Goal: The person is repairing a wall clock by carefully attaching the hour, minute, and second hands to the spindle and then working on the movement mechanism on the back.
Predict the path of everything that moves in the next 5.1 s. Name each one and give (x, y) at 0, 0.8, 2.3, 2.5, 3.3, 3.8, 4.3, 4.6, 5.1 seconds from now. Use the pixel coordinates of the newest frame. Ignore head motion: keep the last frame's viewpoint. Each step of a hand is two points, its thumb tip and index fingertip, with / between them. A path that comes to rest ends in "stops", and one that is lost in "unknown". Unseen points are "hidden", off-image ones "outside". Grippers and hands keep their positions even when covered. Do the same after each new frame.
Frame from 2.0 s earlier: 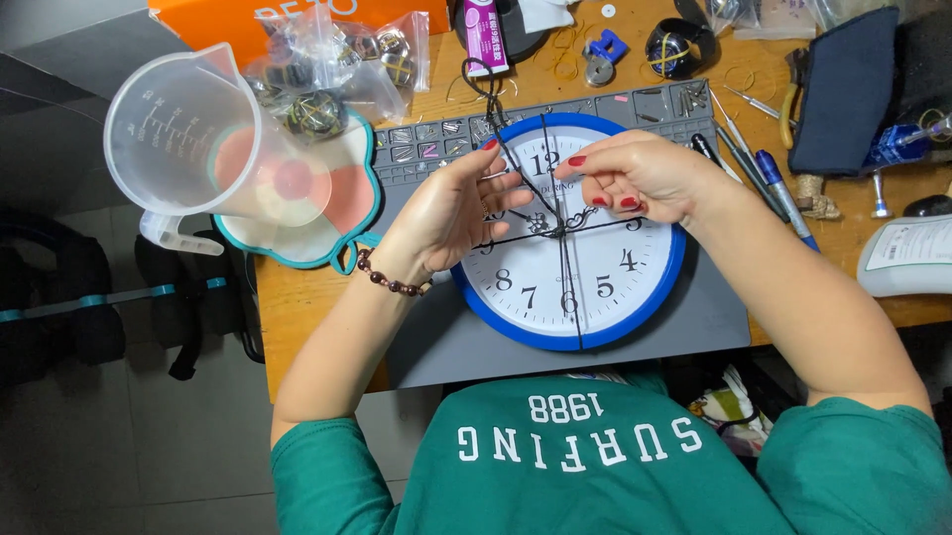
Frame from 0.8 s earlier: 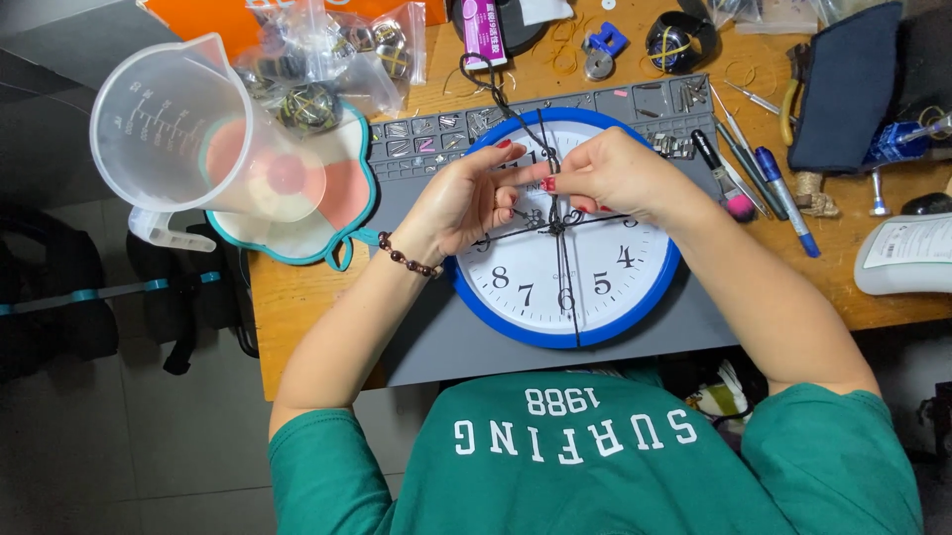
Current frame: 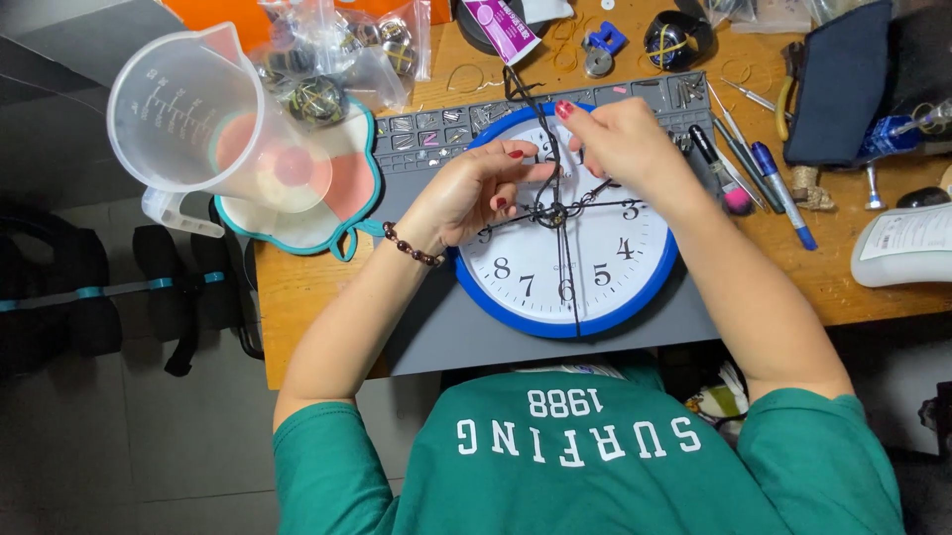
blue-rimmed wall clock: (565, 218) (565, 218) (565, 218) (565, 218) (565, 218) (565, 218) (565, 218) (568, 219) (569, 195)
black cord: (552, 186) (543, 231) (546, 207) (544, 212) (542, 238) (526, 247) (531, 204) stops
left hand: (520, 160)/(529, 152) (532, 161)/(541, 159) (550, 245)/(548, 273) (556, 254)/(549, 282) (536, 426)/(569, 443) (337, 439)/(370, 450) (181, 375)/(175, 364) (436, 292)/(437, 265) (476, 244)/(458, 220)
right hand: (559, 118)/(575, 164) (558, 440)/(555, 415) (574, 234)/(560, 227) (567, 220)/(551, 235) (705, 312)/(686, 275) (783, 407)/(766, 395) (712, 220)/(708, 215) (657, 204)/(686, 161) (670, 211)/(708, 158)

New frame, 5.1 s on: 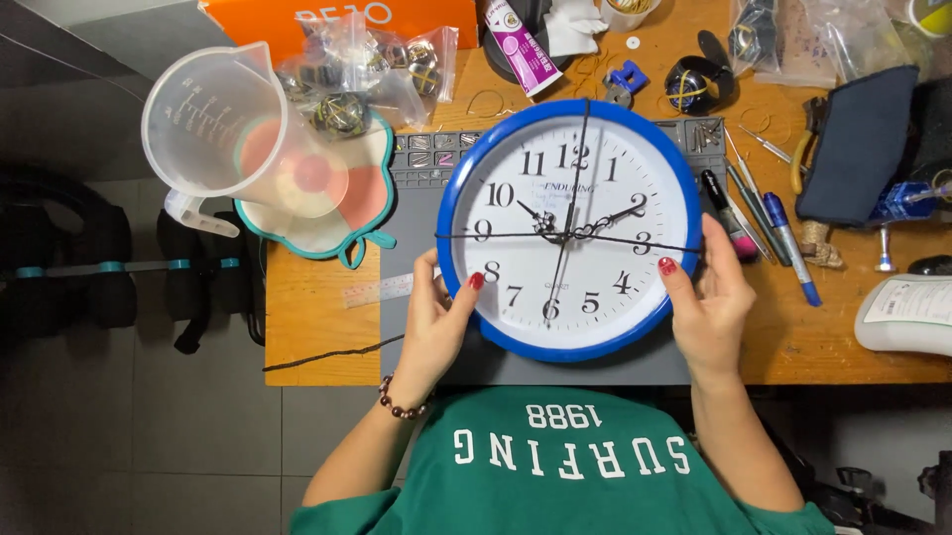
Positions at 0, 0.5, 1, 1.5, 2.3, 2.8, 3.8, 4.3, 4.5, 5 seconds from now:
blue-rimmed wall clock: (570, 232) (549, 255) (508, 244) (592, 194) (521, 163) (498, 245) (544, 197) (567, 290) (524, 288) (478, 249)
black cord: (550, 236) (550, 236) (550, 236) (550, 236) (644, 251) (722, 249) (666, 266) (748, 277) (779, 282) (747, 260)
left hand: (471, 275)/(457, 248) (537, 237)/(573, 257) (562, 281)/(563, 310) (426, 248)/(510, 260) (431, 210)/(441, 193) (392, 258)/(416, 240) (449, 250)/(453, 220) (464, 303)/(480, 269) (430, 299)/(440, 272) (401, 280)/(420, 262)
right hand: (662, 263)/(704, 216) (521, 462)/(562, 429) (638, 262)/(683, 181) (741, 189)/(713, 180) (672, 326)/(649, 323) (942, 234)/(927, 262) (650, 258)/(654, 259) unknown

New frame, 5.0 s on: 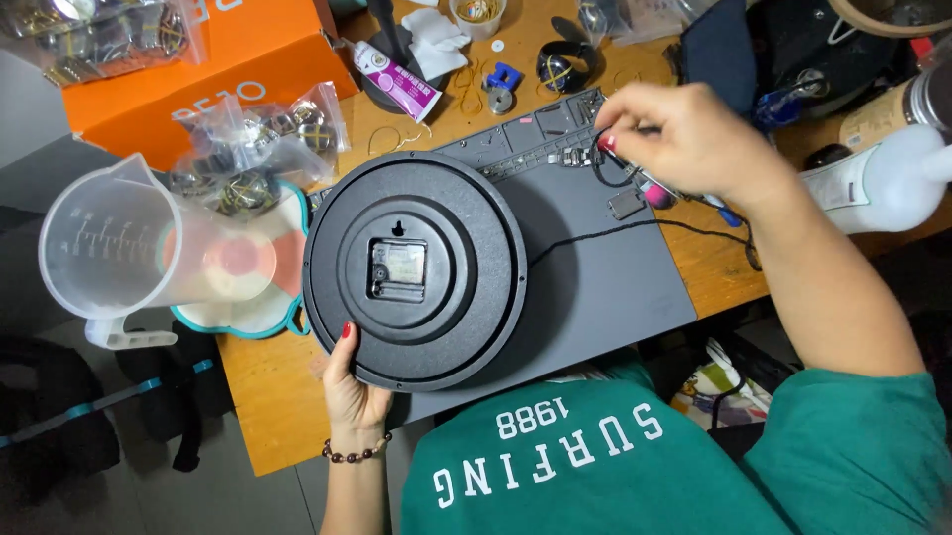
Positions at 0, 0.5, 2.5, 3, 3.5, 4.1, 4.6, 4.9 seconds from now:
blue-rimmed wall clock: (415, 270) (411, 271) (471, 264) (489, 253) stops
black cord: (654, 201) (630, 181) hidden hidden hidden hidden hidden hidden
left hand: (350, 324)/(365, 301) (354, 327)/(332, 301) (415, 344)/(365, 308) (409, 322)/(362, 289) (401, 267)/(384, 234) (456, 211)/(430, 167) (439, 224)/(419, 185) (408, 212)/(416, 198)
right hand: (618, 139)/(604, 132) (601, 235)/(610, 181) unknown

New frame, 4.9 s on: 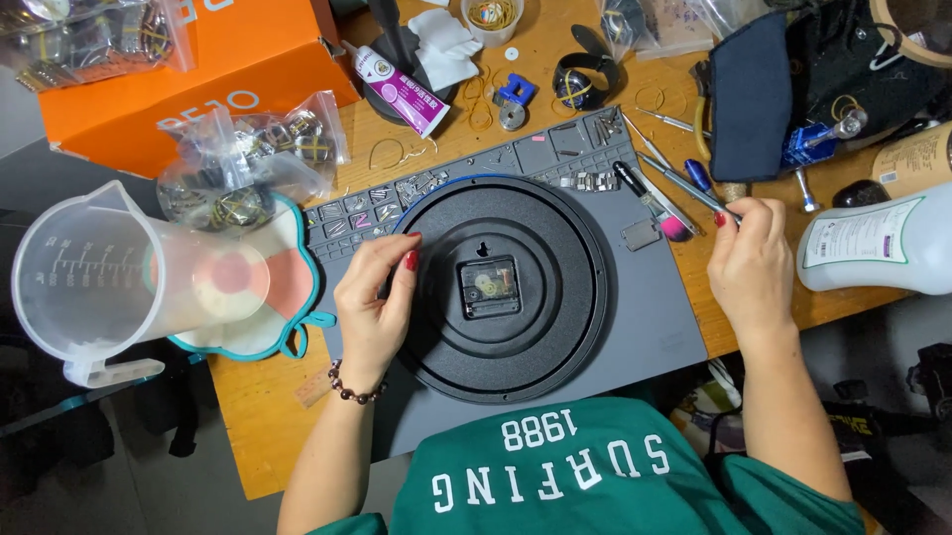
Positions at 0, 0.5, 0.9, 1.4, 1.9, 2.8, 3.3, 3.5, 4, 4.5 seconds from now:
dark gray precision screwdriver: (690, 190) (443, 286) (457, 332) (471, 292) (431, 275) (418, 269) (414, 269) stops
small metal screwdriver bit: (647, 159) (360, 262) (424, 250) (498, 238) (589, 106) (612, 116) hidden hidden hidden hidden
left hand: (409, 259)/(419, 243) (393, 269)/(408, 222) (468, 317)/(496, 333) (466, 293)/(488, 297) (422, 278)/(448, 275) (413, 272)/(439, 269) (409, 269)/(435, 267) stops
right hand: (728, 220)/(734, 210) (505, 300)/(480, 282) (476, 291)/(457, 292) (505, 220)/(493, 230) (596, 97)/(602, 111) (653, 122)/(622, 107) (642, 151)/(594, 137) (650, 139)/(611, 128) (626, 119)/(609, 107) (633, 119)/(633, 116)

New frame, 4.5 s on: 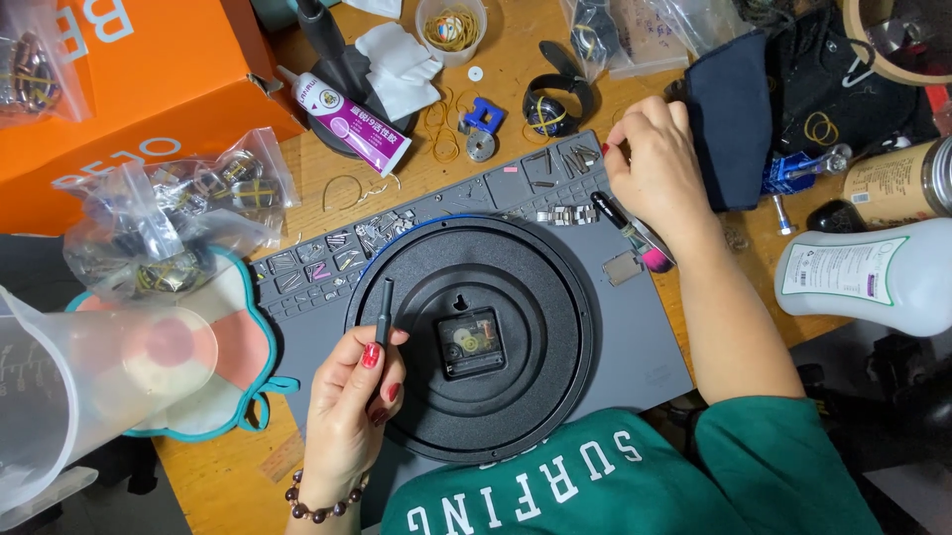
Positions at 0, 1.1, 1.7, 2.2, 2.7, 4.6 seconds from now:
dark gray precision screwdriver: (382, 330) (384, 331) (442, 363) (447, 377) (454, 383) (412, 504)
small metal screwdriver bit: hidden (578, 162) (467, 274) (457, 319) (464, 332) hidden
left hand: (376, 349)/(404, 341) (375, 350)/(406, 339) (441, 376)/(456, 354) (452, 381)/(466, 358) (459, 393)/(477, 370) (488, 473)/(491, 445)
right hand: (614, 148)/(614, 145) (594, 155)/(594, 157) (474, 271)/(461, 240) (462, 311)/(457, 289) (468, 325)/(463, 312) (830, 426)/(840, 454)

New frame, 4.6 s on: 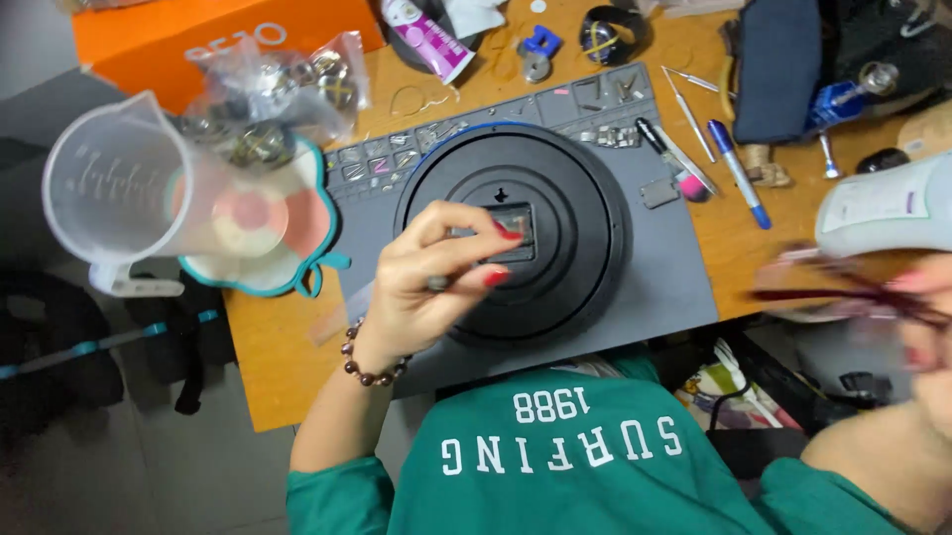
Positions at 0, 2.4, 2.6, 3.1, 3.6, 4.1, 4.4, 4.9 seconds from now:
dark gray precision screwdriver: (437, 281) (346, 299) (464, 244) (543, 78) (501, 76) (489, 87) (489, 89) (486, 95)
small metal screwdriver bit: hidden (302, 280) (401, 177) (499, 113) hidden hidden hidden hidden
left hand: (504, 271)/(510, 239) (347, 292)/(410, 291) (452, 197)/(517, 184) (461, 113)/(464, 131) (492, 119)/(502, 85) (489, 116)/(494, 97) stops

